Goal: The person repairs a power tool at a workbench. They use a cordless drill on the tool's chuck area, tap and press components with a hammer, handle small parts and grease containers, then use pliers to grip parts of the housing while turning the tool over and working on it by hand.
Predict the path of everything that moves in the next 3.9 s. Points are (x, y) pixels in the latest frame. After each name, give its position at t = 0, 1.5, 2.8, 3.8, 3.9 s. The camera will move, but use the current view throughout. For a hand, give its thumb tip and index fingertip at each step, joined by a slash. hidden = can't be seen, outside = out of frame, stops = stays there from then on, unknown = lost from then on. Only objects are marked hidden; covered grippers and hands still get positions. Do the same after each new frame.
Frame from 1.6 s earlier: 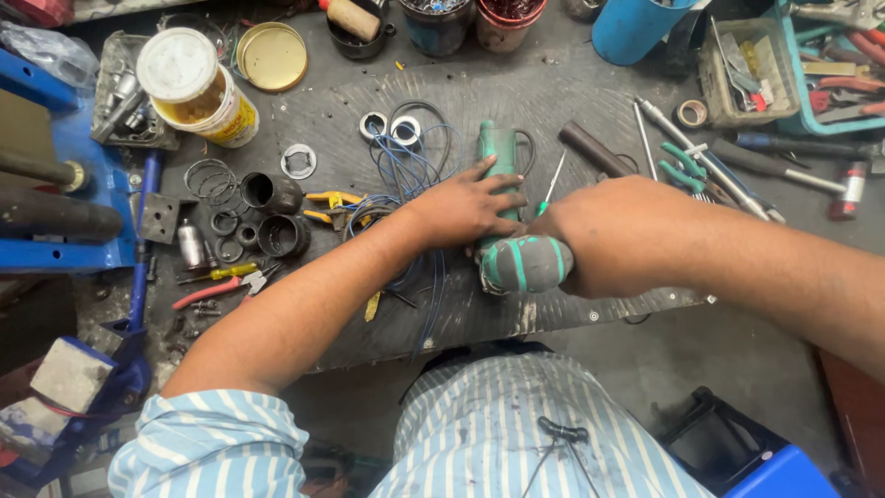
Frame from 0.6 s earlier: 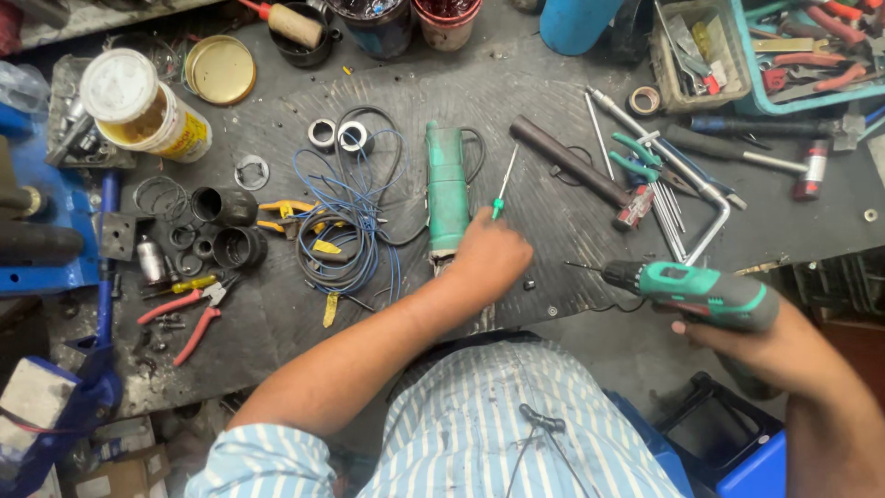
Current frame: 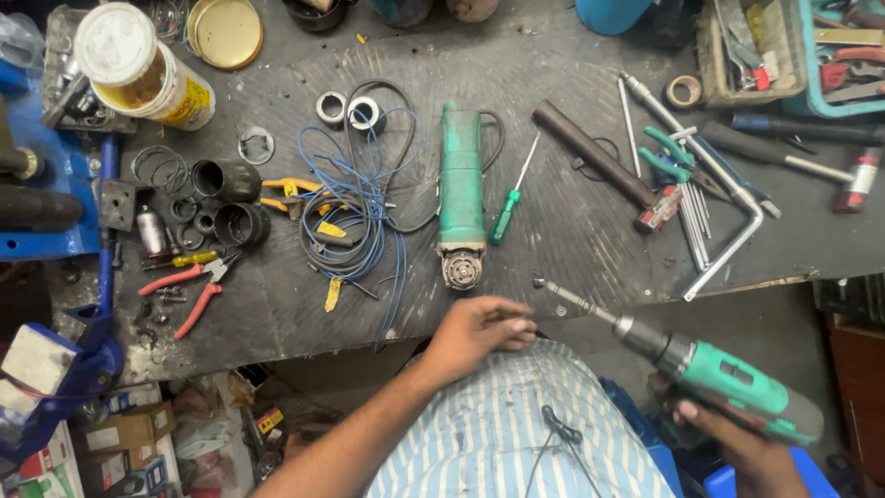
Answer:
green and black cordless drill: (733, 387) (587, 401) (539, 318) (535, 307) (542, 304)
green angle grinder: (462, 194) (462, 194) (420, 179) stops
left hand: (522, 321)/(532, 312) (456, 286)/(470, 280) (386, 251)/(415, 200) (393, 253)/(423, 191) (394, 255)/(422, 194)
right hand: (682, 411)/(680, 384) (562, 413)/(550, 356) (480, 334)/(465, 257) (479, 337)/(471, 243) (493, 343)/(480, 252)

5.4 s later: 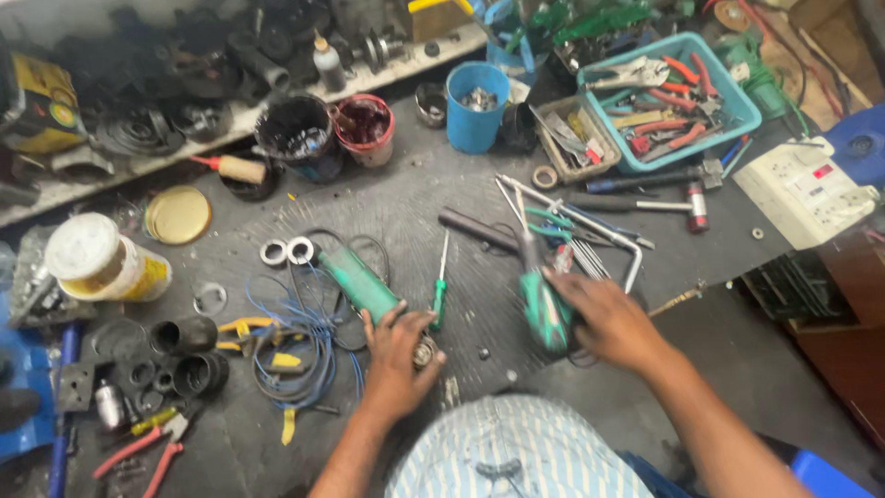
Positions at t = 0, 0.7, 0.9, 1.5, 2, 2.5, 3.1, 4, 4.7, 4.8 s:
green and black cordless drill: (545, 304) (530, 230) stops
green angle grinder: (373, 297) (384, 304) (381, 307) (412, 352) stops
left hand: (442, 357)/(429, 312) (421, 311)/(354, 281) (415, 310)/(343, 274) (418, 365)/(382, 320) (402, 380)/(394, 383) (454, 397)/(447, 340) (463, 348)/(470, 334) (474, 343)/(476, 334) (447, 380)/(452, 344) (446, 390)/(452, 352)
right hand: (588, 329)/(550, 275) (554, 280)/(568, 229) (526, 332)/(535, 286) (462, 403)/(453, 372) (454, 395)/(459, 341) (497, 372)/(494, 347) (477, 370)/(483, 353) (483, 350)/(486, 336) (484, 340)/(486, 326) (475, 351)/(473, 332)

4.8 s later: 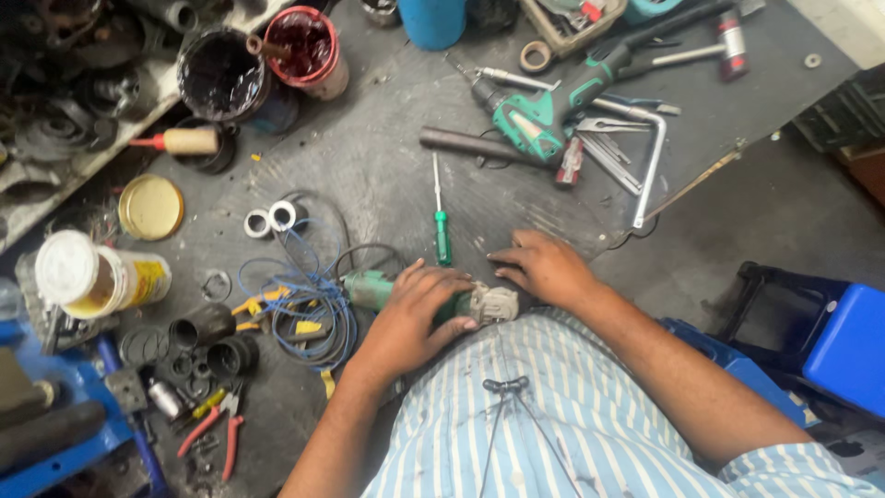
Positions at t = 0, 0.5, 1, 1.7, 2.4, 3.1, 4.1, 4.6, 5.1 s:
green angle grinder: (431, 297) (431, 283) (430, 279) stops
left hand: (475, 331)/(472, 289) (471, 297)/(479, 269) (480, 290)/(481, 271) (492, 297)/(491, 276) (493, 296)/(496, 279) (491, 294)/(492, 280) (497, 288)/(494, 274) (497, 288)/(499, 271) (500, 273)/(491, 257)
right hand: (499, 276)/(493, 256) (516, 261)/(516, 247) (504, 294)/(505, 277) (505, 304)/(500, 276) (507, 299)/(502, 272) (531, 269)/(516, 260) (516, 279)/(512, 265) (516, 271)/(510, 265) (514, 258)/(506, 255)

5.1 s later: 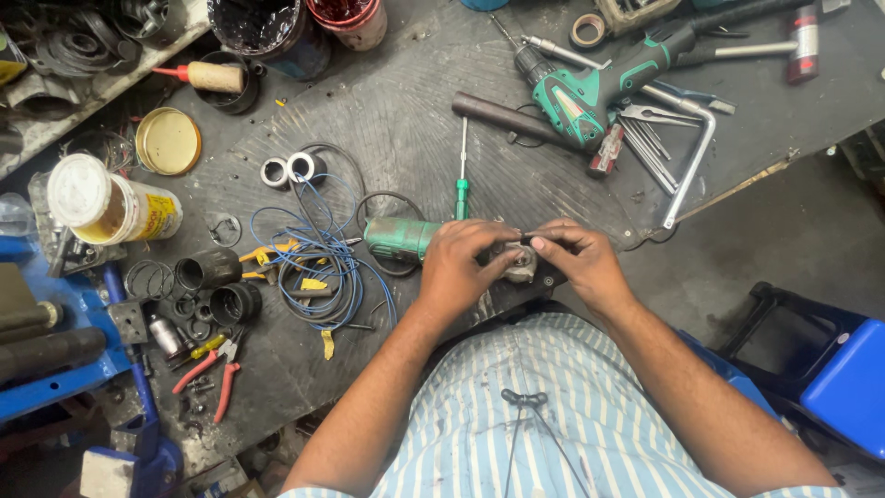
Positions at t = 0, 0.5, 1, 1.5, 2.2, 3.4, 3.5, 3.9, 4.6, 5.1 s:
green angle grinder: (445, 246) (443, 246) (471, 233) (469, 237) (464, 232) (469, 235) (470, 235) (470, 239) (472, 245) (466, 255)
left hand: (519, 254)/(512, 237) (512, 249)/(510, 234) (532, 239)/(532, 223) (525, 262)/(529, 237) (525, 257)/(530, 233) (530, 238)/(528, 227) (532, 241)/(532, 231) (529, 237)/(529, 227) (528, 231)/(528, 222) (525, 276)/(524, 264)
right hand: (535, 241)/(526, 237) (519, 255)/(517, 242) (539, 259)/(537, 236) (535, 270)/(537, 248) (529, 257)/(538, 250) (537, 256)/(534, 209) (538, 257)/(534, 210) (537, 252)/(534, 207) (538, 237)/(530, 201) (531, 283)/(529, 247)

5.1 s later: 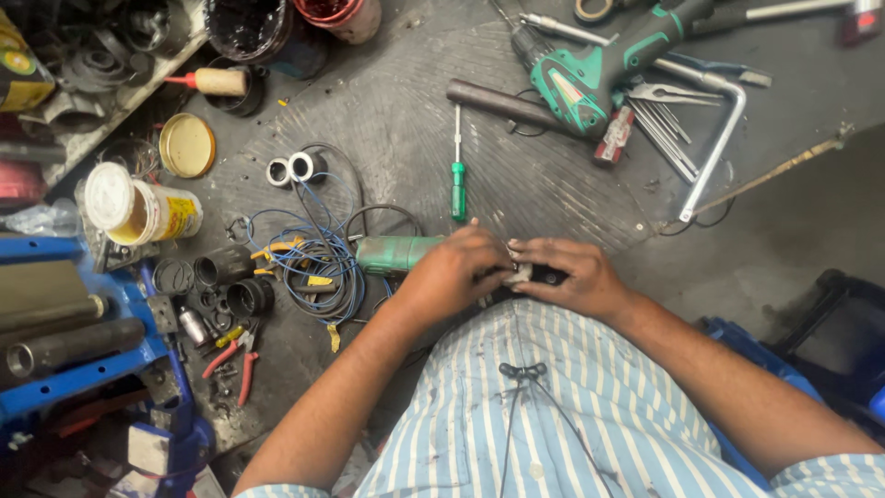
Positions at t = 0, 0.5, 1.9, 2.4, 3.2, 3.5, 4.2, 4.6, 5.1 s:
green angle grinder: (440, 260) (412, 264) (385, 283) (373, 294) (376, 300) (361, 299) (368, 302) (367, 309) (381, 314)
thin metal pin punch: hidden hidden hidden hidden outside (17, 268) (149, 311) (240, 341) hidden
left hand: (504, 281)/(503, 268) (485, 289)/(479, 261) outside/(1, 238) (16, 267)/(30, 259) outside outside (33, 273)/(42, 274) (228, 355)/(224, 341) (436, 351)/(438, 342)
right hand: (510, 289)/(505, 251) (491, 277)/(490, 265) (421, 290)/(423, 286) (407, 312)/(410, 304) (400, 306)/(403, 294) (384, 302)/(384, 289) (414, 332)/(414, 317) (430, 335)/(432, 321) (446, 339)/(448, 325)

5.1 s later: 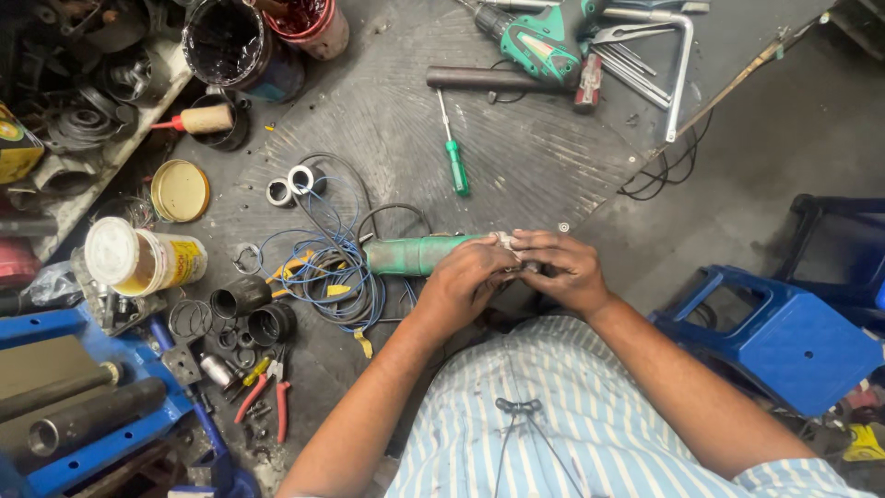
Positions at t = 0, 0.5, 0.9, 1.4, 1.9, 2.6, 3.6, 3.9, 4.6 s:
green angle grinder: (442, 256) (449, 254) (435, 262) (422, 259) (454, 254) (441, 247) (449, 247) (450, 242) (448, 227)
red-headed hammer with dark handle: (514, 80) (514, 80) (514, 80) (514, 80) (529, 78) (450, 272) (473, 297) (428, 258) (397, 248)
left hand: (506, 278)/(509, 263) (516, 274)/(520, 263) (513, 282)/(518, 264) (509, 282)/(509, 250) (501, 84)/(498, 31) (452, 315)/(438, 247) (445, 341)/(464, 291) (431, 305)/(415, 254) (401, 295)/(369, 250)
right hand: (510, 267)/(512, 249) (514, 268)/(517, 249) (505, 273)/(505, 253) (492, 260)/(495, 247) (492, 254)/(495, 235) (513, 254)/(517, 238) (515, 256)/(514, 243) (511, 246)/(512, 221) (507, 251)/(513, 187)

